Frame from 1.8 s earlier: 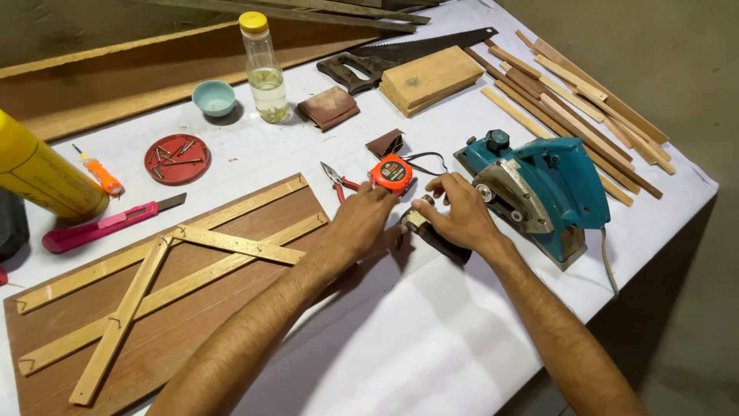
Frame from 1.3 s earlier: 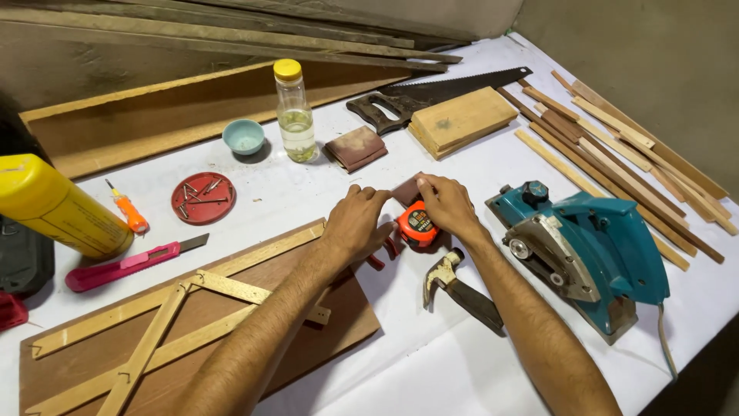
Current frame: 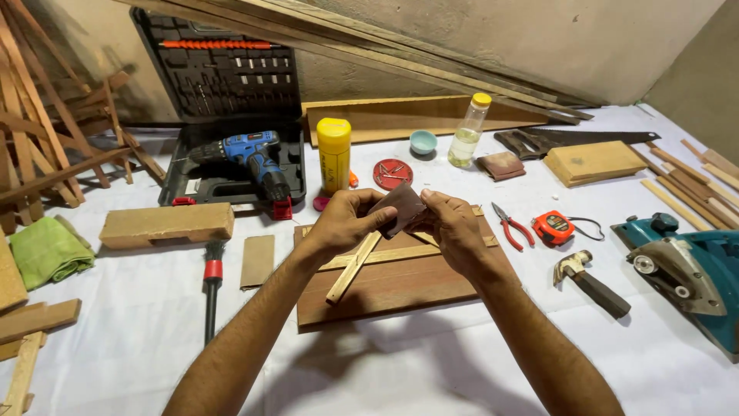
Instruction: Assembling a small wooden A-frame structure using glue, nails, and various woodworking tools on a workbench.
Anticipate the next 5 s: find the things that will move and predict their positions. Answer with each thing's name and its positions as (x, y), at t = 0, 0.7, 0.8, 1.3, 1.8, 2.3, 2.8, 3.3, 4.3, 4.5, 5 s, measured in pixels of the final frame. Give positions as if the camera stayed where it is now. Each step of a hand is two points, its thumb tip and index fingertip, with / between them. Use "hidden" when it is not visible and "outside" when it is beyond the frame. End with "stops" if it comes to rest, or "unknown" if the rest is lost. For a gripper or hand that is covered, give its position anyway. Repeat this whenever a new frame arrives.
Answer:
small folded dark sandpaper: (400, 209) (378, 215) (374, 217) (374, 216) (386, 232) (364, 261) (370, 249) (366, 258) (370, 258) (370, 257) (375, 248)
left hand: (394, 212)/(395, 210) (353, 223)/(351, 224) (352, 222)/(346, 223) (359, 219)/(349, 226) (372, 233)/(364, 224) (352, 264)/(363, 258) (352, 251)/(364, 245) (347, 264)/(357, 259) (353, 261)/(360, 261) (355, 261)/(360, 260) (353, 255)/(365, 247)
right hand: (429, 191)/(410, 203) (383, 214)/(383, 217) (380, 216)/(382, 220) (376, 218)/(381, 222) (392, 229)/(386, 217) (380, 273)/(360, 260) (384, 266)/(363, 249) (383, 276)/(359, 260) (386, 273)/(364, 260) (388, 274)/(364, 260) (388, 268)/(370, 251)

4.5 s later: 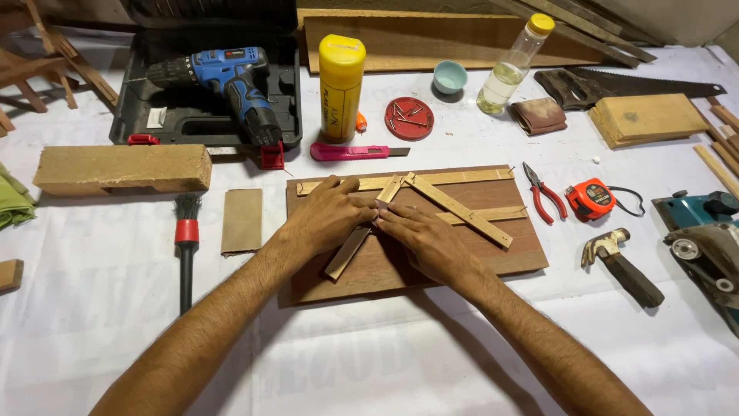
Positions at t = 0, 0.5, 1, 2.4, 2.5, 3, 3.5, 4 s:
small folded dark sandpaper: (379, 211) (385, 199) (380, 214) (515, 179) (522, 179) (578, 166) (605, 157) (571, 163)
left hand: (364, 219)/(370, 217) (361, 211)/(376, 202) (360, 221)/(371, 218) (427, 189)/(429, 171) (465, 185)/(463, 167) (569, 160)/(560, 154) (596, 157)/(597, 150) (556, 166)/(550, 160)
right hand: (403, 237)/(376, 220) (402, 229)/(383, 209) (402, 243)/(379, 223) (542, 180)/(531, 158) (549, 182)/(534, 162) (594, 162)/(584, 144) (617, 158)/(605, 151) (576, 167)/(583, 164)

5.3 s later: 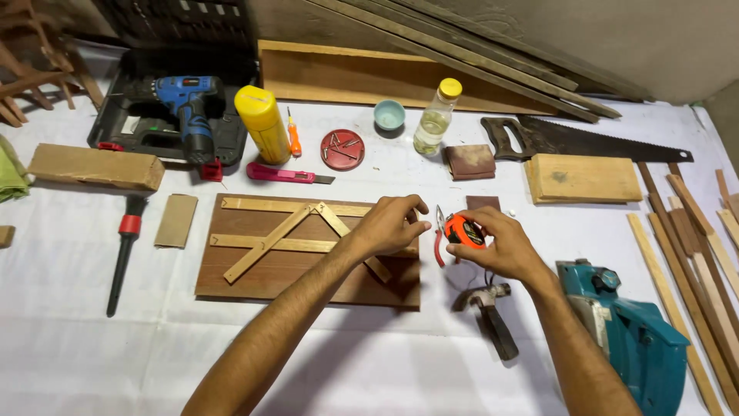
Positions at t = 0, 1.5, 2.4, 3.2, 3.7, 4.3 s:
orange tape measure: (464, 232) (378, 253) (357, 269) (490, 258) (526, 228) (537, 240)
left hand: (429, 226)/(423, 212) (272, 240)/(263, 230) (296, 257)/(281, 249) (473, 245)/(481, 235) (506, 239)/(518, 222) (500, 262)/(514, 231)
right hand: (452, 252)/(460, 217) (354, 265)/(358, 248) (330, 286)/(335, 250) (464, 279)/(489, 245) (510, 236)/(534, 214) (510, 282)/(543, 262)

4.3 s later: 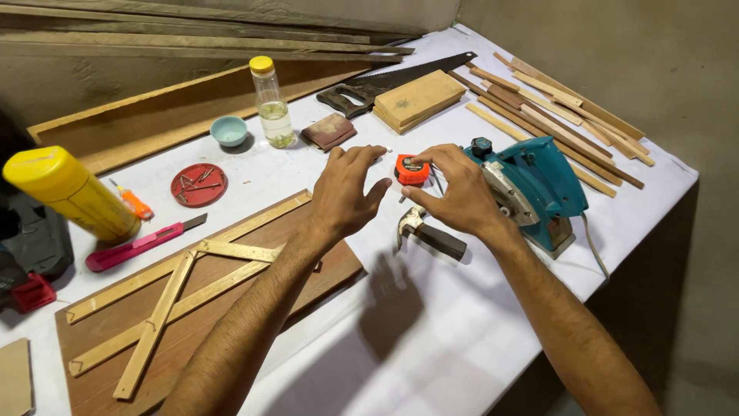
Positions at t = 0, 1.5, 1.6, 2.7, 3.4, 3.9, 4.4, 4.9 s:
long pale wooden strip: (557, 125) (557, 125) (557, 125) (558, 145) (546, 142) (546, 131) (596, 85) (543, 93)
left hand: (389, 183)/(383, 153) (573, 74)/(564, 56) (571, 77)/(563, 60) (585, 182)/(554, 138) (595, 190)/(554, 139) (582, 181)/(549, 144) (592, 68)/(588, 76) (516, 61)/(512, 72)
right hand: (405, 192)/(417, 161) (641, 72)/(636, 62) (636, 76)/(632, 68) (562, 153)/(562, 141) (560, 148)/(560, 151) (568, 138)/(567, 146) (637, 87)/(616, 98) (604, 100)/(585, 123)

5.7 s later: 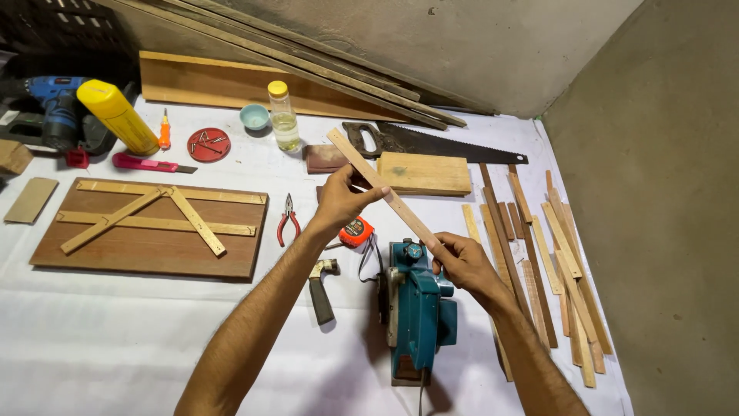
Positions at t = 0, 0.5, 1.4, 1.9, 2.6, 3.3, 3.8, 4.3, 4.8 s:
long pale wooden strip: (389, 195) (325, 175) (147, 132) (112, 125) (96, 151) (115, 231) (123, 234) (136, 231) (136, 231)
left hand: (387, 190)/(376, 180) (341, 191)/(346, 177) (151, 142)/(170, 136) (118, 135)/(136, 138) (81, 139)/(97, 144) (45, 225)/(42, 215) (46, 231)/(43, 226) (84, 204)/(87, 192) (112, 204)/(117, 193)
right hand: (430, 241)/(423, 250) (371, 241)/(370, 239) (196, 176)/(203, 176) (157, 170)/(165, 172) (151, 177)/(159, 178) (174, 241)/(177, 226) (177, 244)/(182, 230) (150, 201)/(162, 191) (150, 202)/(153, 195)

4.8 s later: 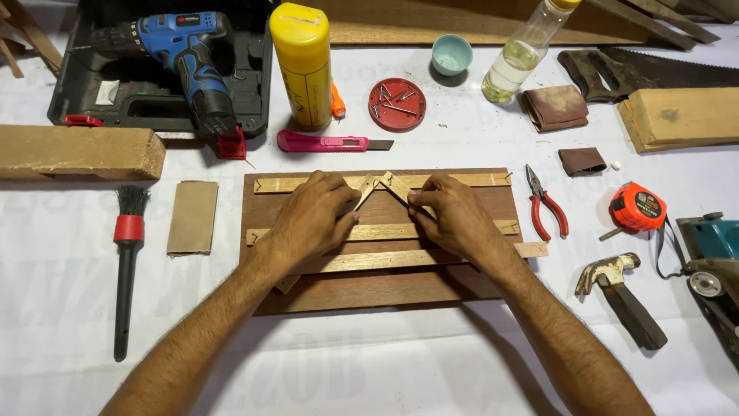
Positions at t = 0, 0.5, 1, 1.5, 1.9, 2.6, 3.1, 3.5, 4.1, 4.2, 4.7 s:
claw hammer with black handle: (624, 300) (624, 300) (646, 291) (664, 252) (567, 191) (445, 157) (435, 170) (436, 178) (572, 216) (605, 241) (675, 287)
left hand: (357, 217)/(352, 199) (481, 224)/(474, 203) (608, 282)/(591, 261) (658, 240)/(638, 220) (464, 238)/(458, 210) (434, 249)/(429, 206) (440, 249)/(422, 215) (440, 252)/(419, 224) (485, 210)/(483, 173) (528, 215)/(526, 170) (634, 295)/(636, 258)
right hand: (412, 210)/(410, 200) (528, 221)/(522, 194) (636, 311)/(658, 286) (645, 266)/(656, 257) (552, 208)/(559, 206) (438, 171)/(444, 158) (432, 179)/(436, 167) (433, 186)/(440, 175) (559, 226)/(573, 208) (592, 253)/(611, 237) (670, 307)/(689, 288)

